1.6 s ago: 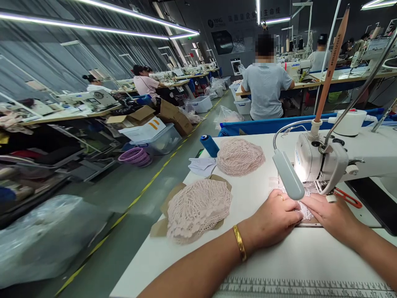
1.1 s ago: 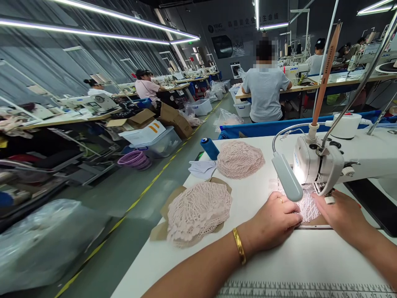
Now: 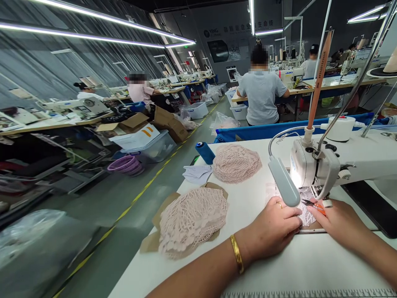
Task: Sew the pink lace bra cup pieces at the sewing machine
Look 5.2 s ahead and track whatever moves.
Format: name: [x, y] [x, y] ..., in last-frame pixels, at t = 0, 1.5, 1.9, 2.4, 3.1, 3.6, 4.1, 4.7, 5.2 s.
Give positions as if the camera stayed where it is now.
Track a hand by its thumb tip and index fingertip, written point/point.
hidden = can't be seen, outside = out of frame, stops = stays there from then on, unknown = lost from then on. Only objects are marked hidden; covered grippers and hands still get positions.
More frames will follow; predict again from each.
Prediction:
pink lace bra cup piece: [307, 215] [305, 214] [306, 215] [308, 210] [305, 210] [299, 205] [301, 203] [297, 204] [281, 228]
orange thread snips: [316, 206] [312, 203] [311, 202] [323, 202] [342, 202] stops
left hand: [296, 229]/[301, 231] [297, 227]/[301, 229] [297, 227]/[301, 228] [296, 228]/[302, 229] [294, 227]/[300, 229] [292, 220]/[298, 221] [293, 222]/[298, 220] [293, 212]/[294, 207] [281, 211]/[270, 220]
right hand: [310, 206]/[311, 207] [308, 203]/[309, 206] [308, 201]/[312, 210] [327, 195]/[323, 195] [317, 220]/[303, 219] [315, 216]/[301, 215] [317, 217]/[302, 216] [313, 209]/[299, 200] [303, 234]/[285, 225]

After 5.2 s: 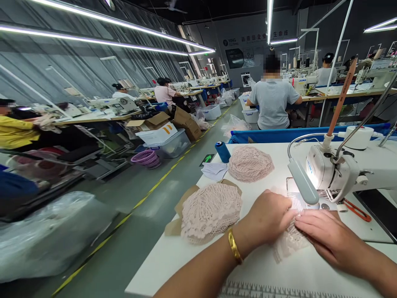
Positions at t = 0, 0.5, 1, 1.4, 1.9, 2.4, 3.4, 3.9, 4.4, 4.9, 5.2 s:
pink lace bra cup piece: [293, 228] [293, 240] [306, 259] [316, 258] [316, 259] [315, 259] [315, 258] [317, 259] [344, 290] [332, 259] [339, 269]
left hand: [293, 212]/[282, 218] [283, 210]/[277, 207] [308, 222]/[304, 225] [319, 239]/[315, 219] [307, 225]/[313, 218] [306, 222]/[315, 217] [306, 223]/[313, 222] [304, 221]/[311, 222] [345, 280]/[337, 276] [314, 231]/[303, 239] [316, 242]/[319, 245]
right hand: [314, 236]/[296, 225] [321, 252]/[310, 256] [318, 230]/[313, 216] [322, 225]/[322, 234] [323, 225]/[319, 234] [321, 227]/[327, 241] [323, 229]/[320, 224] [326, 229]/[322, 228] [345, 257]/[351, 266] [315, 218]/[321, 225] [346, 247]/[339, 252]

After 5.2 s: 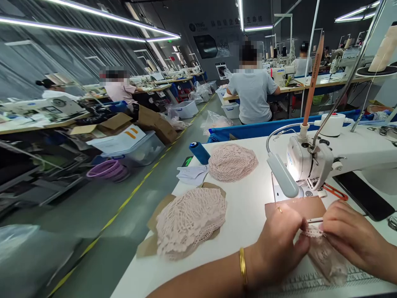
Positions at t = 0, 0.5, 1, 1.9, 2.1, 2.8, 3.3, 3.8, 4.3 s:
pink lace bra cup piece: [323, 252] [337, 276] [326, 252] [314, 234] [314, 231] [312, 224] [312, 222] [310, 204] [309, 204]
left hand: [302, 231]/[304, 233] [319, 250]/[333, 254] [300, 228]/[296, 235] [298, 215]/[293, 218] [296, 213]/[295, 212] [296, 207]/[294, 209] [295, 207]/[294, 207] [291, 206]/[298, 202] [300, 203]/[297, 205]
right hand: [328, 230]/[322, 236] [363, 275]/[343, 278] [307, 213]/[314, 219] [307, 208]/[296, 209] [309, 205]/[301, 209] [310, 201]/[301, 203] [313, 197]/[304, 202] [311, 199]/[308, 202] [307, 198]/[303, 202]

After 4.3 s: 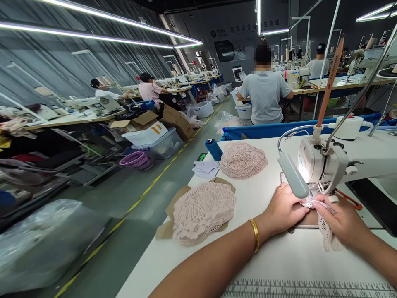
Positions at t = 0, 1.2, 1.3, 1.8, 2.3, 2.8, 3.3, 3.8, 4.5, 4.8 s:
pink lace bra cup piece: [318, 209] [308, 209] [307, 209] [306, 208] [305, 205] [305, 201] [299, 206] [302, 210] [303, 208] [302, 206]
left hand: [309, 207]/[305, 208] [302, 214]/[302, 216] [302, 214]/[302, 215] [300, 213]/[301, 216] [299, 207]/[298, 211] [293, 186]/[297, 188] [301, 230]/[290, 227] [304, 230]/[297, 224] [303, 220]/[302, 220] [303, 222]/[306, 222]
right hand: [316, 202]/[312, 206] [316, 218]/[306, 212] [316, 216]/[307, 210] [317, 219]/[306, 213] [314, 213]/[304, 207] [315, 210]/[305, 199] [318, 214]/[305, 206] [321, 216]/[306, 212] [323, 211]/[307, 207] [322, 218]/[304, 214]

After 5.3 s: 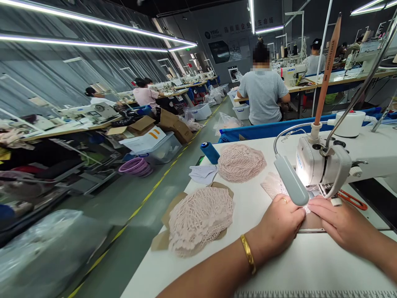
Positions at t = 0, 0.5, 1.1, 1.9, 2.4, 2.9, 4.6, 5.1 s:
pink lace bra cup piece: [279, 189] [277, 186] [277, 187] [276, 180] [265, 196] [268, 198] [242, 163] [241, 162]
left hand: [301, 216]/[305, 220] [301, 202]/[304, 208] [300, 219]/[304, 221] [301, 204]/[299, 204] [267, 190]/[266, 192] [262, 189]/[259, 190] [228, 162]/[227, 156] [215, 244]/[205, 249]
right hand: [326, 214]/[308, 208] [320, 209]/[306, 205] [324, 215]/[308, 213] [320, 210]/[309, 200] stops

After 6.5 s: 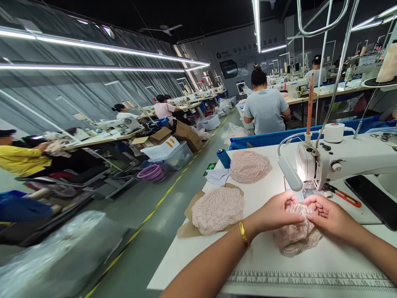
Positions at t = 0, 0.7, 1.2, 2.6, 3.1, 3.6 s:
pink lace bra cup piece: [298, 229] [308, 238] [310, 240] [310, 243] [311, 244] [312, 241]
left hand: [302, 222]/[294, 212] [304, 221]/[299, 223] [300, 225]/[303, 225] [303, 223]/[308, 225] [306, 225]/[308, 228] [306, 227]/[309, 232]
right hand: [306, 213]/[303, 207] [310, 217]/[311, 223] [314, 224]/[309, 226] [319, 231]/[308, 229] [317, 231]/[308, 230] [329, 238]/[316, 242]

